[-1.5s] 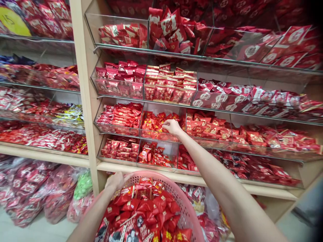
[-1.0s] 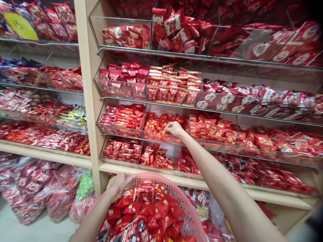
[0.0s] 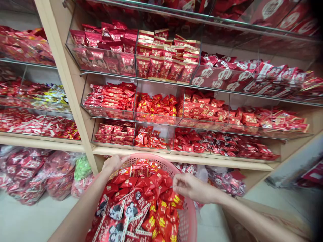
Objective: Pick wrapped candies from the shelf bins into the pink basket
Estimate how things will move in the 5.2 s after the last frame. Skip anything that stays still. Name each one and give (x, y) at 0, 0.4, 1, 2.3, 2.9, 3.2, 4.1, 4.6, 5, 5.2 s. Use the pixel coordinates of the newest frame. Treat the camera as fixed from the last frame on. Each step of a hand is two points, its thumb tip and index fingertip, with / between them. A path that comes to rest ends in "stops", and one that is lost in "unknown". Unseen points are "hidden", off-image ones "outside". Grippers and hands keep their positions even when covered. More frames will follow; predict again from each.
pink plastic basket: (140, 203) (142, 199) (143, 191) (142, 190) (141, 206) (142, 206) (141, 201) (142, 191) stops
red and yellow wrapped candy: hidden hidden hidden (160, 111) (168, 176) (170, 184) hidden hidden hidden hidden

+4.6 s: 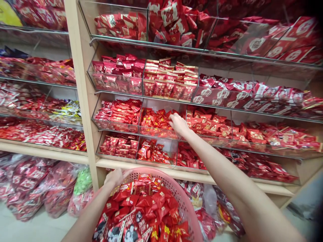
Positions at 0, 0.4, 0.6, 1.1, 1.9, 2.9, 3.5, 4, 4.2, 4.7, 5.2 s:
pink plastic basket: (144, 211) (144, 213) (143, 214) (143, 213) (144, 213) (143, 227) (144, 223) (144, 214) stops
red and yellow wrapped candy: hidden hidden hidden hidden (172, 117) (168, 209) hidden hidden hidden hidden hidden
right hand: (170, 122)/(170, 121) (175, 122)/(172, 123) (175, 122)/(173, 122) (173, 121)/(173, 122) (175, 119)/(173, 121) (174, 201)/(173, 206) (182, 221)/(180, 227) (161, 124)/(160, 124) (156, 119)/(155, 115) (157, 120)/(155, 119) (158, 119)/(156, 120)

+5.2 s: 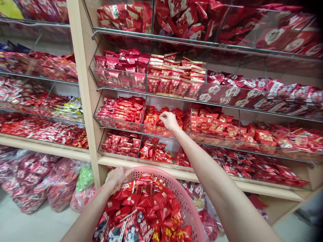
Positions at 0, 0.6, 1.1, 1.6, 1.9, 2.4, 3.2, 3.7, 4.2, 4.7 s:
pink plastic basket: (146, 211) (147, 210) (146, 215) (146, 223) (145, 224) (143, 217) (143, 204) stops
red and yellow wrapped candy: hidden (160, 124) (163, 122) (168, 158) (182, 223) hidden hidden hidden hidden hidden
right hand: (161, 118)/(159, 118) (159, 122)/(162, 122) (161, 118)/(163, 119) (175, 160)/(176, 162) (183, 227)/(186, 228) outside (179, 121)/(177, 123) (178, 122)/(177, 123) (177, 122)/(176, 123) (179, 119)/(178, 120)

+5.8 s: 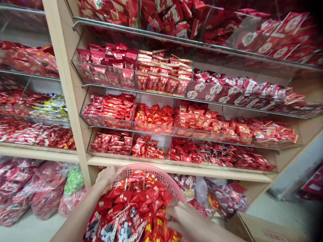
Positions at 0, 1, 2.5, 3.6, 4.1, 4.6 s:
pink plastic basket: (135, 208) (136, 192) (134, 216) (135, 199) (134, 201) (135, 214)
right hand: (169, 219)/(171, 223) (166, 119)/(166, 118) (178, 198)/(181, 209) (162, 127)/(165, 122) unknown

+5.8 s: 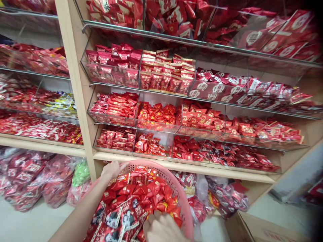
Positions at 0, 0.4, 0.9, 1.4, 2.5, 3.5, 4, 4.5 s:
pink plastic basket: (137, 206) (139, 199) (139, 197) (139, 198) (138, 211) (139, 198) (140, 199) (139, 211)
red and yellow wrapped candy: hidden hidden hidden (160, 121) (157, 203) hidden hidden hidden
red and yellow wrapped candy: hidden hidden hidden hidden hidden (142, 118) (148, 118) (159, 166)
right hand: (147, 241)/(149, 233) (160, 121)/(161, 123) unknown

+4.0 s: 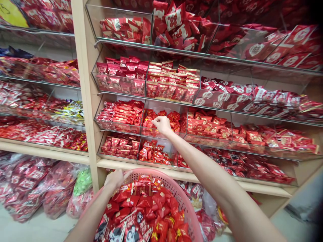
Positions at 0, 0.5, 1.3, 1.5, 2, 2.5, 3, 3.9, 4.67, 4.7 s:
pink plastic basket: (144, 212) (143, 226) (143, 215) (144, 212) (145, 212) (144, 215) (144, 225) (144, 219) (146, 212) (145, 213)
red and yellow wrapped candy: (153, 125) (166, 177) hidden hidden hidden hidden hidden hidden hidden hidden
red and yellow wrapped candy: hidden hidden hidden hidden hidden (153, 127) (163, 120) hidden hidden hidden
right hand: (153, 121)/(153, 124) (169, 169)/(170, 175) (162, 160)/(167, 167) (155, 125)/(157, 128) (150, 125)/(153, 129) (151, 124)/(153, 127) (164, 118)/(162, 120) (156, 169)/(157, 174) (150, 130)/(153, 127) (150, 130)/(153, 127)

